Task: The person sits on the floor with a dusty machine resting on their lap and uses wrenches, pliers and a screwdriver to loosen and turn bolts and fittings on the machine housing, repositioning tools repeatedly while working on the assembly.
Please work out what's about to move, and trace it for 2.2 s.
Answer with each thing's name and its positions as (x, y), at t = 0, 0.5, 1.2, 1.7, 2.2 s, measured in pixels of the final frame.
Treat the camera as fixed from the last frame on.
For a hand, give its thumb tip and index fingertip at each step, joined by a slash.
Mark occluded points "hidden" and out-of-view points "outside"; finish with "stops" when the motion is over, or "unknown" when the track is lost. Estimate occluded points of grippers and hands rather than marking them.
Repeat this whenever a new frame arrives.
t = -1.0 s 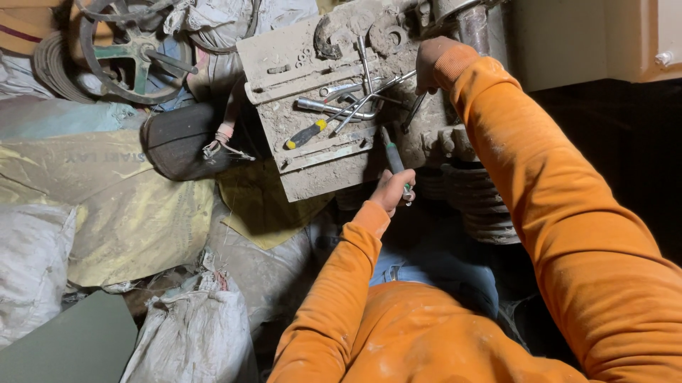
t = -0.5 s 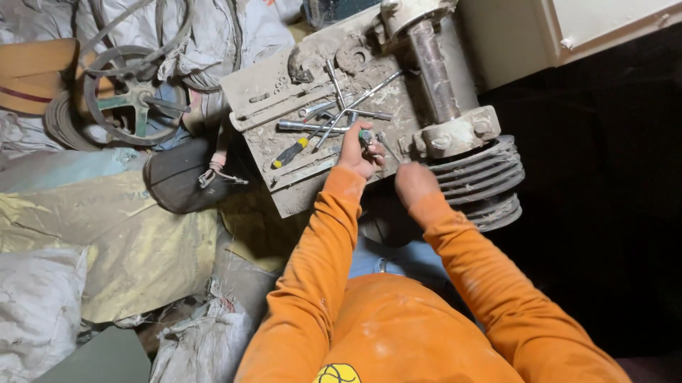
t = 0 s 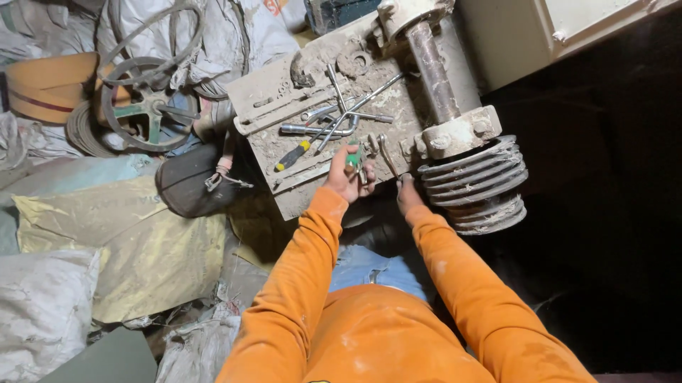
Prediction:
green-handled locking pliers: (356, 162) (353, 153) (334, 181) (321, 221) (362, 268)
silver combination wrench: (390, 160) (394, 149) (400, 145) (388, 144) (370, 185)
left hand: (355, 145)/(370, 161) (353, 156)/(362, 163) (329, 205)/(341, 197) (307, 268)/(329, 249) (328, 328)/(358, 309)
right hand: (399, 180)/(402, 176) (400, 166)/(403, 165) (398, 163)/(405, 163) (381, 173)/(376, 168) (400, 226)/(394, 223)

